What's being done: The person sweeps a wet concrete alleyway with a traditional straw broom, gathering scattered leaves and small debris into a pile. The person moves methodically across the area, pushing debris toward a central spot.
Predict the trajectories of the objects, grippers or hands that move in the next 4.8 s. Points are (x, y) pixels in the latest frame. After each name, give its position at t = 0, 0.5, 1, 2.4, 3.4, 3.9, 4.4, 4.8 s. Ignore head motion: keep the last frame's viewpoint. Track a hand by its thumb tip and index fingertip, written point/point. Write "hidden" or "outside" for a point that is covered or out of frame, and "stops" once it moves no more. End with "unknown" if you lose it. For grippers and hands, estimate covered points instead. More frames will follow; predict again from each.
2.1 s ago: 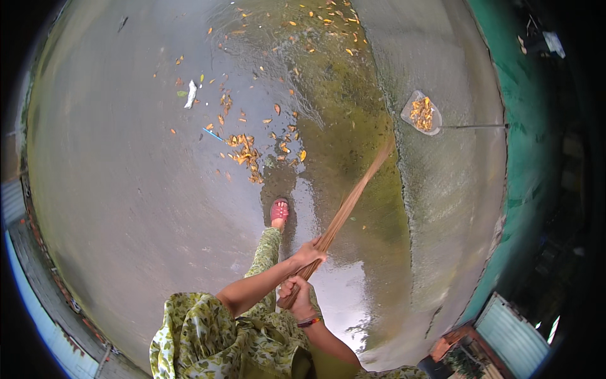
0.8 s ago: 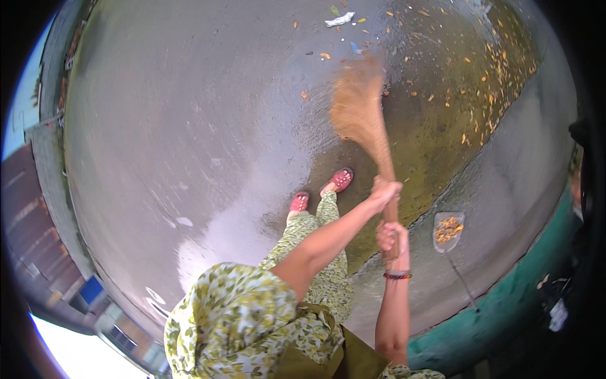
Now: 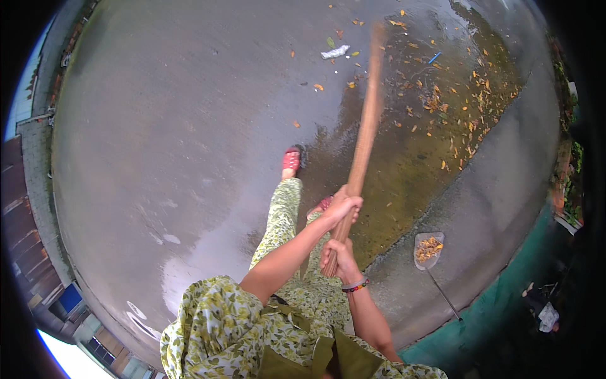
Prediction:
straw broom: (363, 152) (291, 130) (264, 84) (244, 55) (383, 19) outside outside outside
left hand: (361, 203)/(356, 192) (319, 179)/(317, 182) (273, 132)/(268, 130) (265, 73)/(243, 73) (387, 39)/(374, 36) outside outside outside
right hand: (327, 243)/(328, 246) (313, 203)/(313, 205) (247, 170)/(250, 174) (403, 86)/(402, 89) (355, 177)/(358, 174) (373, 124)/(374, 124) (385, 24)/(386, 24) (422, 23)/(424, 23)

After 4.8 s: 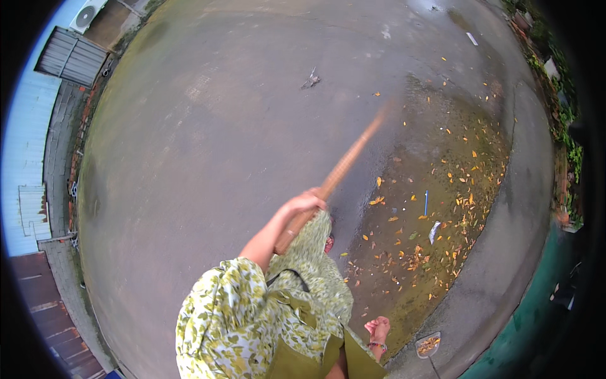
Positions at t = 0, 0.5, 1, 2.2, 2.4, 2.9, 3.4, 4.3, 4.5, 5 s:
straw broom: (339, 172) (245, 118) (384, 91) (420, 142) (411, 154) (354, 266) (382, 178) (346, 238) (378, 220) (308, 266)
dark gray scrap of litter: (312, 80) (312, 80) (402, 94) (435, 131) (439, 137) stops
left hand: (324, 207)/(322, 194) (257, 137)/(256, 138) (368, 111)/(367, 112) (388, 150)/(385, 147) (388, 166)/(387, 163) (313, 239)/(312, 236) (356, 149)/(352, 147) (323, 218)/(320, 214) (347, 210)/(346, 207) (283, 248)/(283, 245)
right hand: (377, 319)/(378, 317) (386, 285)/(385, 286) (391, 238)/(391, 238) (291, 274)/(292, 275) (268, 271)/(268, 271) (314, 217)/(314, 216) (362, 125)/(357, 123) (329, 189)/(327, 189) (338, 193)/(336, 195) (280, 225)/(278, 226)

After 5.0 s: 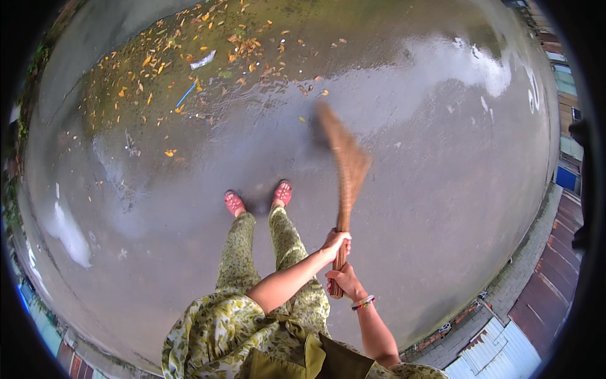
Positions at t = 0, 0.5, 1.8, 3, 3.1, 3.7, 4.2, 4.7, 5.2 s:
straw broom: (347, 194) (346, 176) (327, 103) (319, 62) (315, 45) (438, 19) (318, 6) (456, 20) (431, 14)
left hand: (349, 235)/(346, 235) (353, 229)/(347, 227) (325, 138)/(321, 140) (189, 214)/(189, 213) (223, 201)/(223, 196) (222, 166)/(220, 160) (237, 100)/(236, 100) (281, 39)/(277, 40) (348, 23)/(336, 29)
right hand: (328, 273)/(330, 270) (330, 270)/(333, 260) (299, 164)/(301, 168) (319, 126)/(320, 128) (327, 110)/(327, 111) (426, 43)/(429, 45) (352, 54)/(354, 57) (462, 58)/(457, 58) (436, 40)/(437, 43)

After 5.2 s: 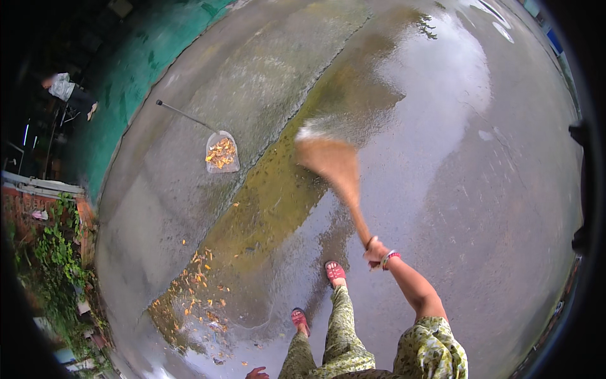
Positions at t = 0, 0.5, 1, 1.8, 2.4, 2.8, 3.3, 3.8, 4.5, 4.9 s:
straw broom: (349, 196) (347, 205) (297, 219) (241, 266) (196, 348) (214, 343) (205, 344) (188, 332) (162, 293) (166, 331)
crumpled white wrapper: (212, 325) (212, 325) (212, 325) (212, 325) (212, 325) (212, 325) (205, 341) (212, 335) stops
left hand: (263, 371)/(263, 364) (271, 349)/(269, 341) (286, 365)/(283, 361) (270, 279)/(270, 283) (217, 354)/(213, 352) (236, 356)/(238, 351) (227, 360)/(225, 353) (202, 336)/(203, 333) (181, 298)/(183, 299) (178, 330)/(179, 330)
right hand: (369, 250)/(374, 243) (427, 265)/(421, 248) (332, 267)/(337, 255) (256, 308)/(258, 309) (224, 376)/(225, 377) (238, 378)/(239, 378) outside (207, 357)/(208, 357) (180, 322)/(181, 322) (180, 345)/(182, 344)

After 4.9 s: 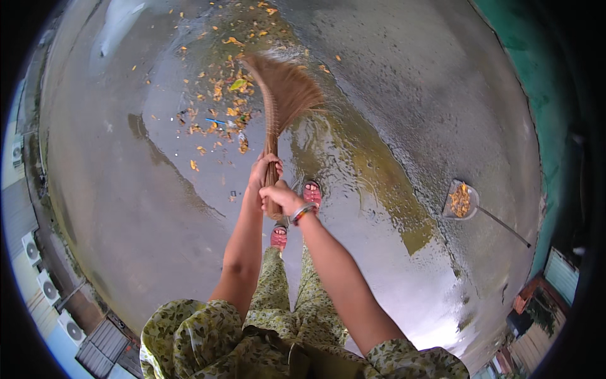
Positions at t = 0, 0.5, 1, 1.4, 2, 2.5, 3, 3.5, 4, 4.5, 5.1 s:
straw broom: (274, 125) (287, 112) (288, 97) (277, 90) (299, 69) (247, 107) (146, 133) (177, 212) (137, 179) (182, 282) (156, 260)
crumpled white wrapper: (241, 137) (241, 137) (241, 137) (241, 137) (241, 137) (241, 137) (241, 137) (241, 137) (168, 83) (180, 69) (180, 69)
blue plastic straw: (217, 121) (217, 121) (217, 121) (217, 121) (217, 121) (217, 121) (217, 121) (217, 121) (185, 109) (197, 86) (197, 86)
bunch of yellow fallen leaves: (225, 95) (225, 95) (225, 95) (225, 95) (225, 95) (225, 95) (176, 99) (139, 112) (127, 117) (201, 67) (201, 67)
left hand: (282, 158)/(280, 155) (308, 147)/(300, 138) (317, 132)/(298, 121) (294, 121)/(283, 110) (308, 96)/(305, 92) (262, 167)/(254, 147) (162, 171)/(166, 158) (177, 240)/(181, 235) (142, 223)/(144, 206) (177, 293)/(178, 289) (145, 279)/(153, 266)
right hand: (265, 193)/(266, 196) (295, 185)/(298, 187) (309, 166)/(311, 170) (277, 152)/(280, 156) (283, 125)/(285, 127) (233, 208)/(234, 214) (139, 197)/(139, 201) (148, 240)/(147, 244) (128, 247)/(130, 249) (153, 289)/(152, 290) (124, 278)/(126, 276)

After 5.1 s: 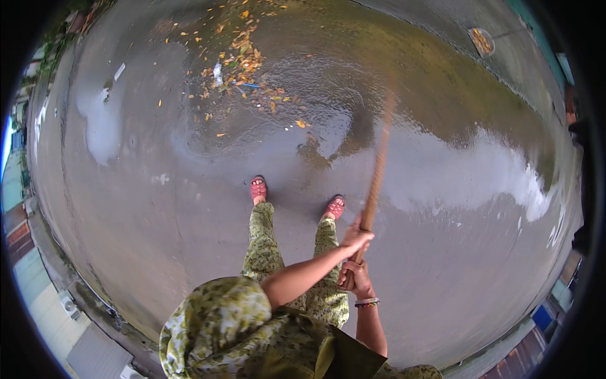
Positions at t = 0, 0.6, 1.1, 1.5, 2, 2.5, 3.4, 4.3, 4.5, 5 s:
straw broom: (376, 185) (209, 135) (244, 160) (224, 139) (256, 207) (292, 230) (167, 144) (165, 123) (144, 155) (172, 296)
left hand: (370, 234)/(365, 213) (224, 177)/(221, 166) (245, 189)/(246, 187) (231, 193)/(230, 172) (265, 247)/(265, 235) (296, 269)/(299, 255) (180, 175)/(182, 166) (194, 124)/(199, 130) (169, 153)/(176, 155) (171, 279)/(171, 281)
right hand: (343, 260)/(342, 259) (201, 207)/(204, 211) (215, 204)/(216, 206) (212, 229)/(213, 232) (242, 274)/(244, 275) (260, 283)/(261, 284) (156, 199)/(158, 203) (170, 150)/(172, 150) (164, 185)/(166, 185) (138, 193)/(141, 191)

